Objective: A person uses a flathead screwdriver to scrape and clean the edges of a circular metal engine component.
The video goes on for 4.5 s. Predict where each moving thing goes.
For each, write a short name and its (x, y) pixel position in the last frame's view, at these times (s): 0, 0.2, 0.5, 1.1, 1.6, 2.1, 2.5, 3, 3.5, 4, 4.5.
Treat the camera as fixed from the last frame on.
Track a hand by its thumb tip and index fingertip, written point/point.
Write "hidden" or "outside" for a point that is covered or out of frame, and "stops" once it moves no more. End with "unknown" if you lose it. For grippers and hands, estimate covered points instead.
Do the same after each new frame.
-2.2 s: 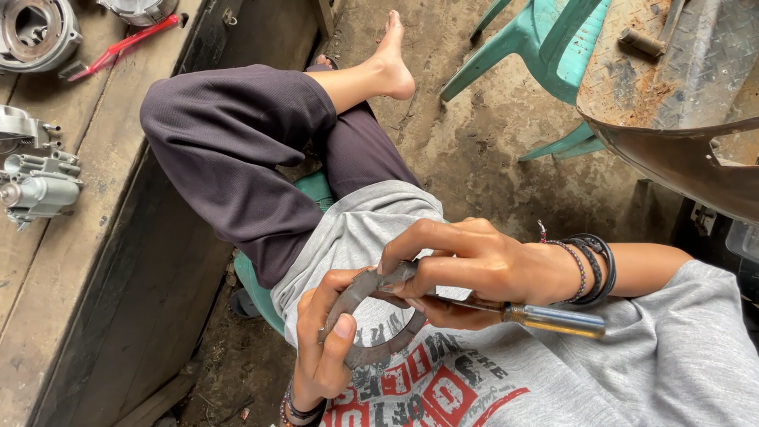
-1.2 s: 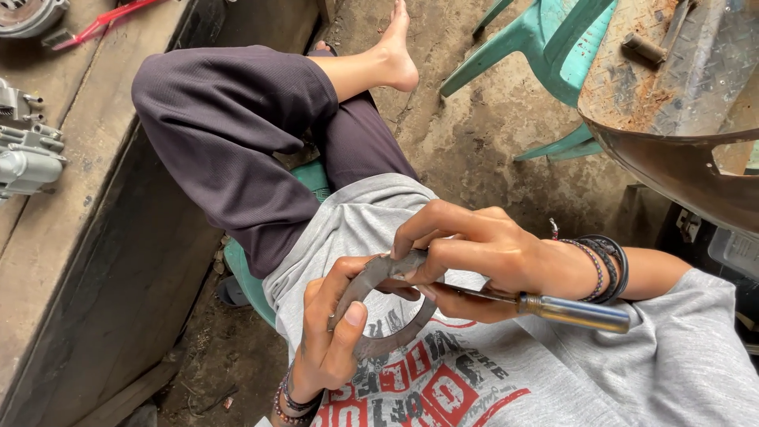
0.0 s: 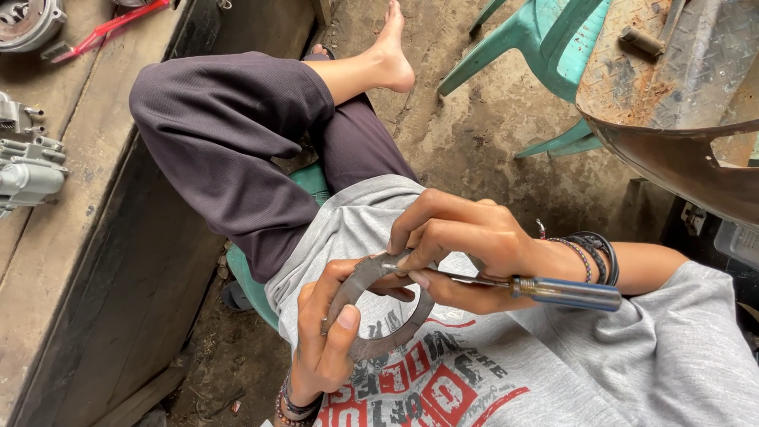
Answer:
flat gray metal ring plate: (378, 305) (380, 305) (379, 306) (375, 307) (381, 307) (383, 307) (380, 314) (367, 307) (369, 309) (375, 312) (322, 274)
blue-handled flathead screwdriver: (515, 286) (517, 295) (515, 295) (509, 289) (512, 292) (516, 289) (516, 304) (516, 306) (510, 303) (510, 281) (499, 292)
left hand: (355, 307)/(388, 267) (358, 307)/(387, 269) (357, 309)/(386, 267) (354, 311)/(383, 270) (356, 308)/(376, 267) (363, 312)/(390, 273) (353, 328)/(359, 293) (337, 322)/(373, 256) (346, 321)/(381, 260) (344, 324)/(386, 261) (240, 261)/(320, 213)
right hand: (416, 274)/(410, 266) (418, 284)/(425, 281) (416, 284)/(423, 282) (413, 276)/(412, 271) (413, 282)/(424, 283) (414, 272)/(424, 272) (413, 285)/(419, 291) (426, 280)/(417, 276) (425, 274)/(411, 263) (437, 252)/(427, 235) (422, 266)/(412, 249)

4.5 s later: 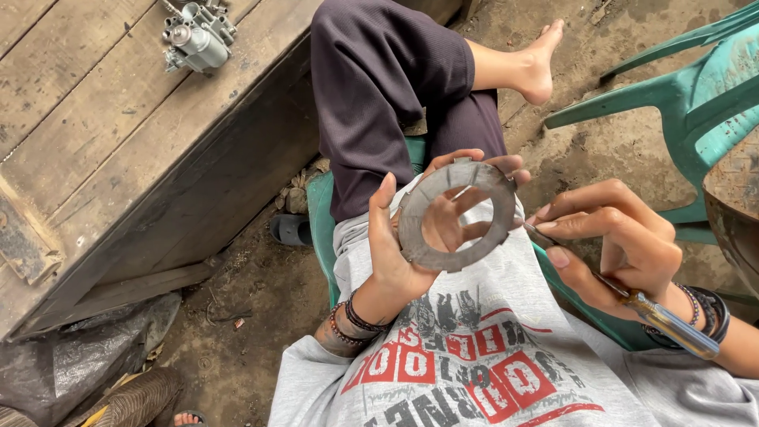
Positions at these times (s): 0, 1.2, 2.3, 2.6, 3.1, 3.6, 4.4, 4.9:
flat gray metal ring plate: (457, 215) (479, 246) (447, 234) (440, 230) (442, 240) (444, 243) (446, 255) (445, 252)
blue-handled flathead screwdriver: (631, 298) (622, 299) (591, 260) (545, 286) (534, 287) (554, 286) (570, 275) (560, 277)
left hand: (391, 172)/(478, 161) (457, 218)/(512, 197) (395, 210)/(480, 173) (382, 218)/(472, 168) (411, 232)/(487, 176) (416, 229)/(495, 187) (372, 267)/(498, 181) (416, 251)/(499, 189)
right hand: (554, 247)/(547, 229) (524, 235)/(527, 239) (539, 244)/(499, 229) (488, 263)/(486, 253) (478, 255)/(481, 249) (489, 248)/(490, 244) (501, 243)/(505, 232) (491, 241)/(496, 234)

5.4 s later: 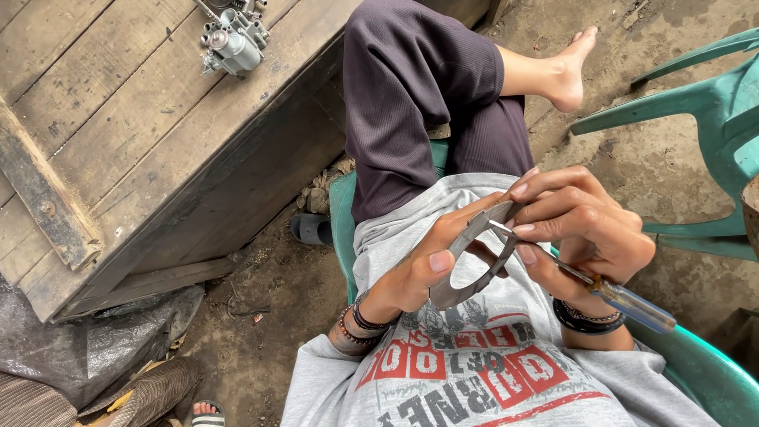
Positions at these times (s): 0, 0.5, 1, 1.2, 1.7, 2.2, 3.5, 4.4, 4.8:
blue-handled flathead screwdriver: (592, 282) (602, 285) (609, 278) (612, 281) (621, 281) (618, 277) (621, 276) (623, 281) (624, 282)
left hand: (450, 252)/(531, 224) (455, 254)/(521, 251) (455, 253)/(527, 233) (460, 256)/(532, 233) (457, 266)/(514, 207) (454, 262)/(510, 207) (456, 261)/(516, 214) (462, 261)/(528, 224) (459, 259)/(521, 216)

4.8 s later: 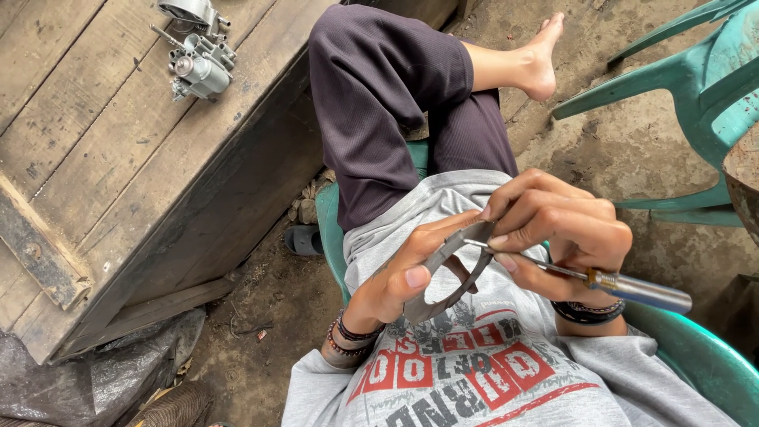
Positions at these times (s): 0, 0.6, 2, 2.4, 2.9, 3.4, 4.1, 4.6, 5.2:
blue-handled flathead screwdriver: (588, 278) (590, 278) (585, 277) (580, 274) (576, 277) (561, 285) (542, 285) (548, 286) (559, 285)
left hand: (427, 270)/(489, 218) (429, 269)/(484, 215) (427, 265)/(475, 214) (425, 262)/(494, 251) (427, 263)/(483, 261) (423, 256)/(492, 241) (425, 264)/(498, 230) (425, 254)/(497, 212) (427, 255)/(486, 261)
right hand: (496, 253)/(499, 249) (494, 259)/(499, 254) (489, 255)/(497, 252) (493, 242)/(516, 243) (491, 241)/(506, 239) (479, 237)/(498, 239) (478, 220)/(491, 227) (486, 241)/(485, 224) (484, 235)/(484, 233)

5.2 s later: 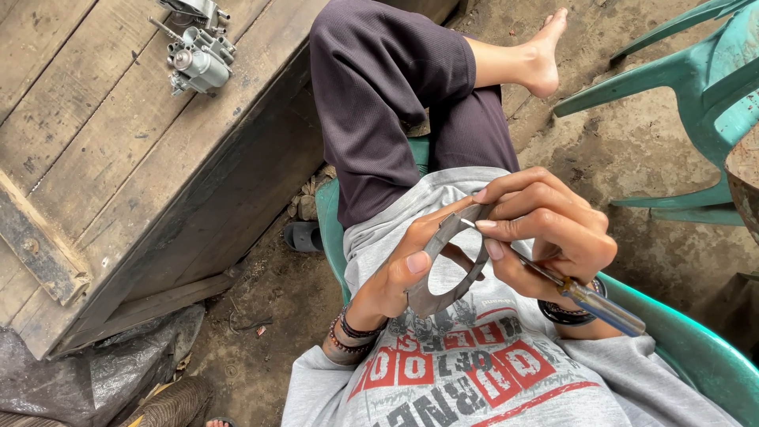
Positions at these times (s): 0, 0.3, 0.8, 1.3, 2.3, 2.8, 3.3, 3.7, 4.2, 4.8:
flat gray metal ring plate: (449, 259) (447, 258) (447, 263) (447, 270) (453, 269) (450, 263) (461, 270) (470, 254) (480, 248) (464, 241)
blue-handled flathead screwdriver: (562, 283) (558, 281) (566, 285) (573, 288) (580, 285) (576, 275) (594, 267) (576, 280) (576, 274) (559, 282)
left hand: (429, 253)/(488, 259) (426, 254)/(469, 273) (425, 255)/(467, 274) (425, 263)/(476, 275) (434, 257)/(504, 250) (426, 251)/(506, 247) (439, 265)/(519, 217) (421, 222)/(499, 216) (473, 298)/(500, 220) (476, 336)/(483, 324)
right hand: (487, 233)/(486, 230) (483, 231)/(486, 229) (485, 239)/(484, 238) (486, 246)/(489, 243) (496, 239)/(498, 238) (494, 225)/(506, 232) (521, 233)/(513, 229) (523, 229)/(522, 221) (541, 224)/(542, 217) (523, 233)/(524, 220)

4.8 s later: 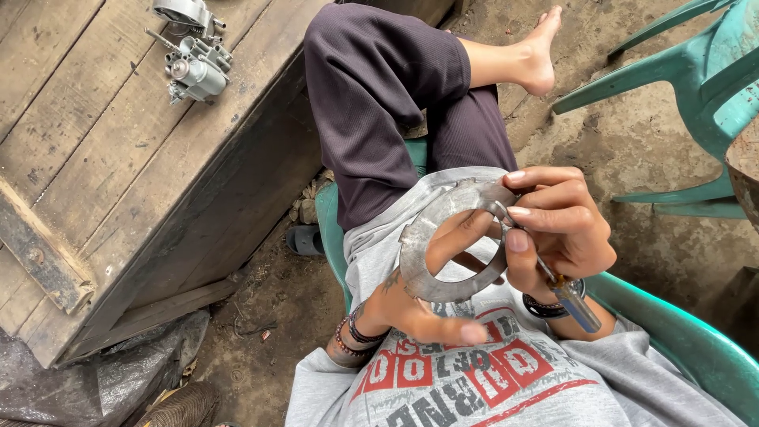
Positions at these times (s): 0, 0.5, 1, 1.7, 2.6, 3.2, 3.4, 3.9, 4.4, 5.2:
blue-handled flathead screwdriver: (554, 279) (562, 287) (562, 283) (571, 277) (567, 273) (574, 276) (579, 272) stops
left hand: (475, 335)/(480, 323) (461, 267)/(466, 166) (457, 263)/(471, 166) (453, 252)/(479, 172) (443, 264)/(479, 179) (441, 269)/(483, 181) (435, 265)/(432, 215) (437, 267)/(436, 220) stops
right hand: (517, 231)/(518, 218) (512, 235)/(512, 223) (494, 228)/(487, 215) (496, 226)/(490, 217) (494, 226)/(490, 215) (496, 225)/(493, 222) (494, 219)/(492, 218) (499, 225)/(499, 229) (498, 217)/(496, 212) (501, 209)/(500, 210)

